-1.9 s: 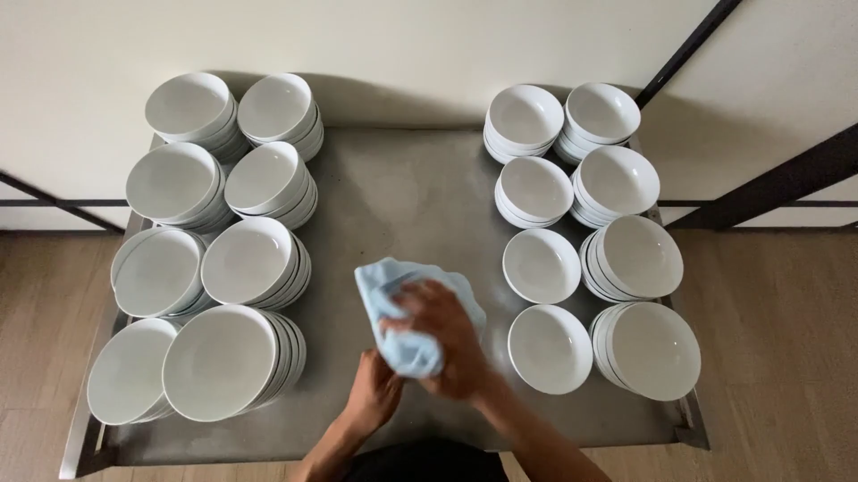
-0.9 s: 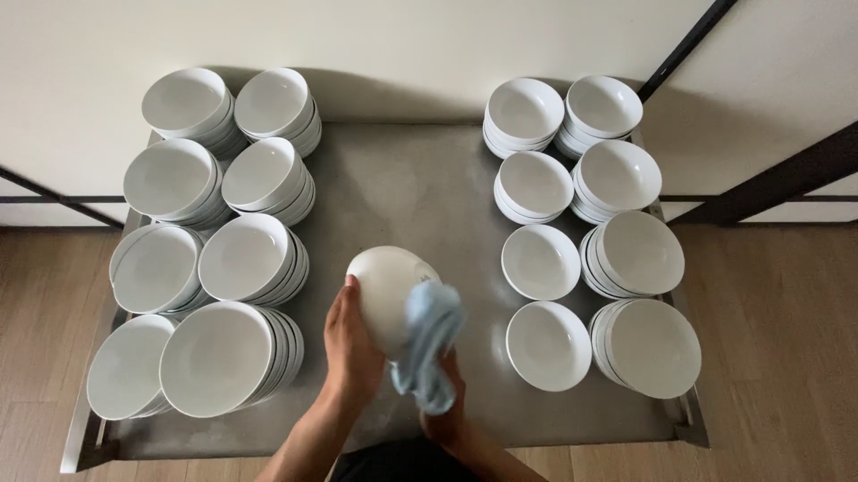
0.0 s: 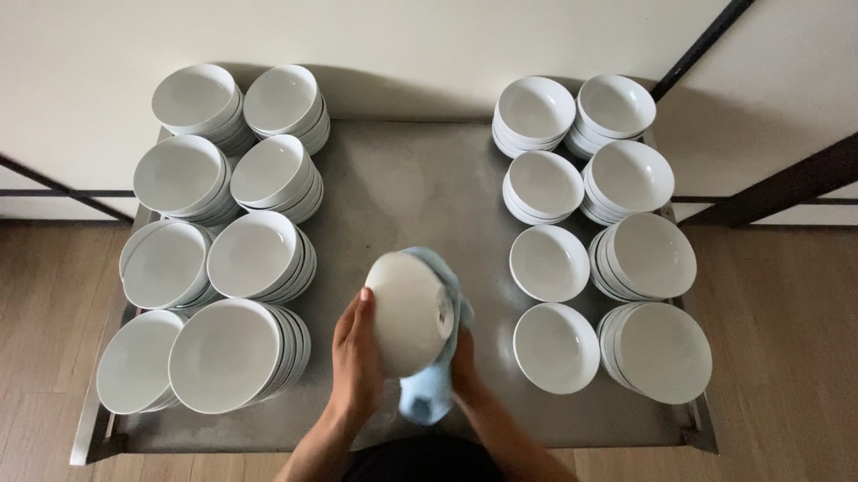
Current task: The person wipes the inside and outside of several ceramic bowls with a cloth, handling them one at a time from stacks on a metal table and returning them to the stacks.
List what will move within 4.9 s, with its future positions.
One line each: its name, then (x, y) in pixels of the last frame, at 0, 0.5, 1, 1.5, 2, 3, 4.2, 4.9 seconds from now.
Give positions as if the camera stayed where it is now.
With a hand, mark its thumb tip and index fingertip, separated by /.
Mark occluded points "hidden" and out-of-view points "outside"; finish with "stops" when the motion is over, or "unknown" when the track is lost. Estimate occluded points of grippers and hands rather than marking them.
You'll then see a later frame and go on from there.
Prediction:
light blue cloth: (432, 375) (415, 304) (458, 290) (419, 306) (429, 252) (434, 243) (448, 263) (473, 370)
white ceramic bowl: (409, 313) (431, 297) (425, 313) (433, 276) (441, 300) (443, 304) (437, 316) (444, 300)
left hand: (362, 294)/(394, 294) (375, 281)/(417, 265) (364, 284)/(399, 289) (378, 272)/(417, 281) (390, 287)/(423, 290) (391, 291)/(428, 303) (419, 310)/(429, 310) (443, 371)/(442, 357)
right hand: (440, 319)/(433, 306) (409, 341)/(415, 292) (415, 284)/(415, 270) (423, 354)/(414, 304) (436, 254)/(429, 239) (432, 260)/(425, 240) (421, 264)/(410, 244) (460, 395)/(472, 340)

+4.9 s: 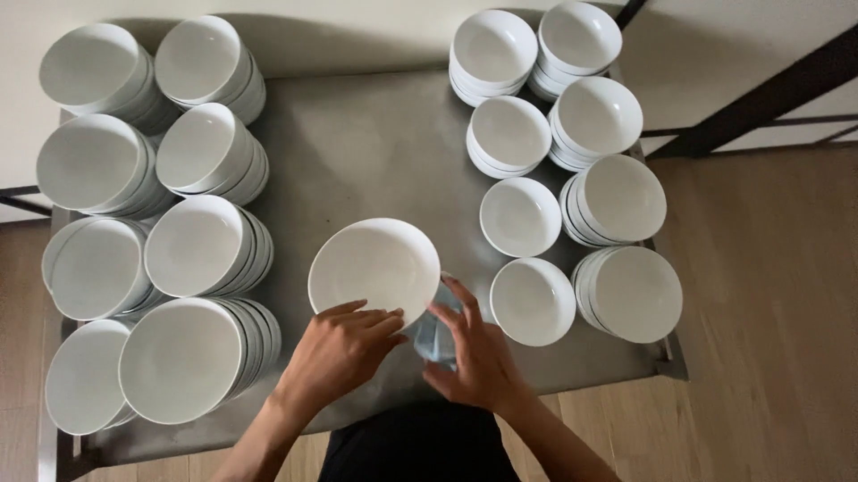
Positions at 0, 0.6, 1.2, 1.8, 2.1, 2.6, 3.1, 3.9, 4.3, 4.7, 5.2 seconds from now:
light blue cloth: (434, 335) (462, 274) (488, 207) (490, 217) (488, 232) (442, 312) (413, 257) (439, 297) (443, 235) (376, 263) (446, 302)
white ceramic bowl: (374, 274) (472, 181) (513, 114) (506, 128) stops
white ceramic bowl: (194, 245) (194, 245) (194, 245) (194, 245) (194, 245) (193, 246) (276, 245) (337, 276) (390, 315) (412, 315) (441, 315)
left hand: (403, 340)/(400, 326) (410, 336)/(403, 305) (393, 385)/(389, 358) (360, 335)/(366, 320) (295, 259)/(245, 236) (249, 237)/(238, 238) (282, 303)/(279, 264) (328, 248)/(362, 235) (368, 286)/(409, 293) (356, 269)/(398, 283) (359, 278)/(403, 297)
right hand: (425, 361)/(430, 304) (481, 264)/(468, 230) (505, 167)/(503, 154) (497, 178)/(511, 138) (487, 221)/(503, 206) (462, 286)/(447, 281) (444, 256)/(428, 242) (408, 339)/(444, 296) (433, 214)/(427, 222) (389, 325)/(371, 280) (439, 262)/(429, 251)

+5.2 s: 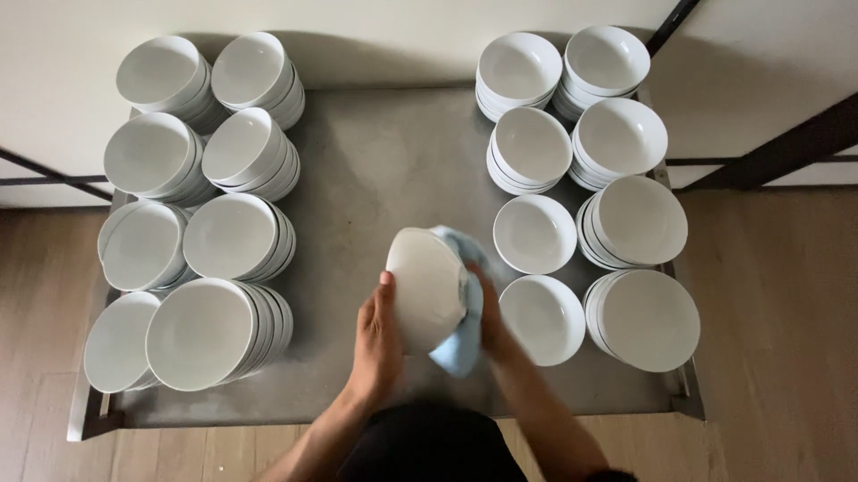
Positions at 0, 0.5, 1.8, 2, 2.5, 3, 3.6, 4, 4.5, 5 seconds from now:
light blue cloth: (465, 315) (406, 251) (437, 329) (447, 329) (393, 239) (441, 336) (386, 248) (443, 340) (391, 256) (435, 356)
white ceramic bowl: (426, 289) hidden (406, 275) (415, 282) (413, 319) (410, 288) (408, 323) (412, 297) (413, 334) (408, 297)
left hand: (380, 278)/(422, 303) (394, 282)/(424, 311) (369, 265)/(403, 290) (374, 272)/(406, 306) (384, 284)/(400, 327) (363, 281)/(410, 294) (376, 295)/(403, 314) (367, 288)/(407, 303) (382, 301)/(412, 318) (357, 287)/(398, 292)
right hand: (462, 275)/(453, 263) (408, 311)/(411, 273) (422, 368)/(422, 334) (458, 314)/(439, 303) (403, 264)/(398, 242) (448, 338)/(443, 328) (399, 288)/(397, 266) (441, 343)/(451, 325) (397, 289)/(397, 264) (443, 333)/(442, 322)

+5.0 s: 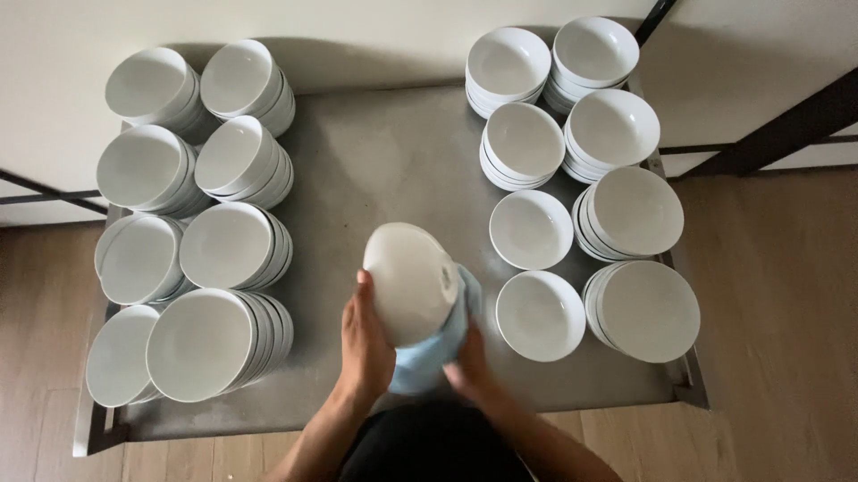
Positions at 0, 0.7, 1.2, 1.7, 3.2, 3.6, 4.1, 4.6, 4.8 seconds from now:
light blue cloth: (440, 345) (466, 306) (464, 288) (426, 366) (436, 280) (448, 369) (438, 275) (453, 365) (441, 288)
white ceramic bowl: (409, 283) (417, 278) (415, 302) (423, 299) (421, 314) (421, 310) (420, 317) stops
left hand: (358, 276)/(399, 281) (364, 283)/(396, 258) (377, 293)/(385, 262) (381, 301)/(407, 270) (390, 296)/(408, 275) (402, 302)/(402, 268) (387, 299)/(408, 282) (403, 304)/(406, 277) (395, 304)/(404, 282)
right hand: (446, 322)/(445, 312) (473, 310)/(471, 290) (482, 263)/(501, 260) (413, 360)/(395, 333) (428, 277)/(430, 263) (412, 363)/(400, 334) (424, 275)/(428, 260) (409, 362)/(408, 333) (436, 312)/(438, 286)

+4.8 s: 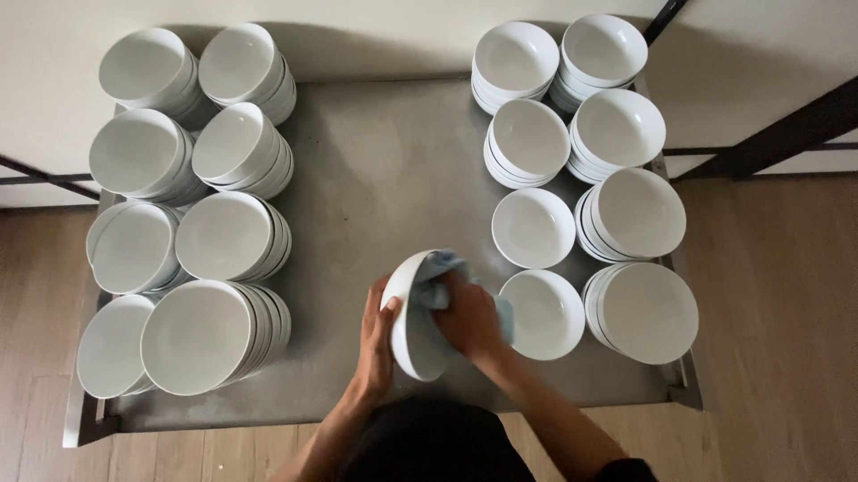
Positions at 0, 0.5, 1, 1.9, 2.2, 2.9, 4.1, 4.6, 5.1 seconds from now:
light blue cloth: (440, 284) (424, 332) (442, 266) (437, 272) (422, 293) (441, 264) (388, 291) (494, 285) (464, 304)
white ceramic bowl: (418, 315) (429, 308) (418, 309) (416, 314) (422, 315) (416, 313) (405, 284) (374, 282) (410, 302)
left hand: (395, 300)/(403, 277) (390, 303)/(413, 281) (399, 296)/(399, 274) (388, 299)/(396, 280) (382, 297)/(404, 281) (389, 299)/(399, 280) (352, 279)/(378, 265) (306, 260)/(362, 261) (354, 285)/(392, 279)
right hand: (434, 308)/(436, 282) (425, 334)/(407, 327) (437, 286)/(437, 274) (432, 290)/(427, 274) (405, 298)/(400, 299) (423, 281)/(423, 267) (376, 315)/(374, 289) (515, 294)/(512, 278) (475, 311)/(476, 301)

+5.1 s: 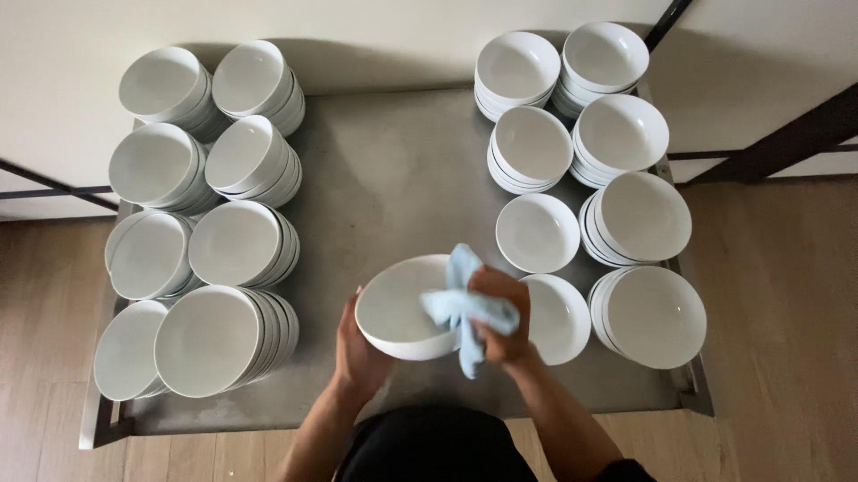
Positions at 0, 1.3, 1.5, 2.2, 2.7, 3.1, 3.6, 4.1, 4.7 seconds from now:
light blue cloth: (466, 308) (458, 302) (429, 339) (383, 252) (433, 345) (438, 292) (402, 229) (451, 309) (417, 230)
white ceramic bowl: (414, 307) (406, 303) (388, 277) (398, 312) (397, 283) (405, 260) (412, 291) (396, 267) (417, 294)
left hand: (359, 290)/(397, 284) (356, 310)/(383, 340) (329, 274)/(366, 280) (352, 278)/(398, 289) (343, 268)/(375, 284) (361, 256)/(384, 292) (366, 273)/(398, 310) (345, 248)/(382, 248) (391, 273)/(425, 293)
right hand: (477, 314)/(478, 305) (440, 246)/(425, 246) (451, 300)/(435, 288) (383, 285)/(378, 242) (435, 294)/(419, 290) (406, 340)/(409, 310) (426, 233)/(419, 223) (425, 341)/(440, 327) (431, 229)/(433, 223)

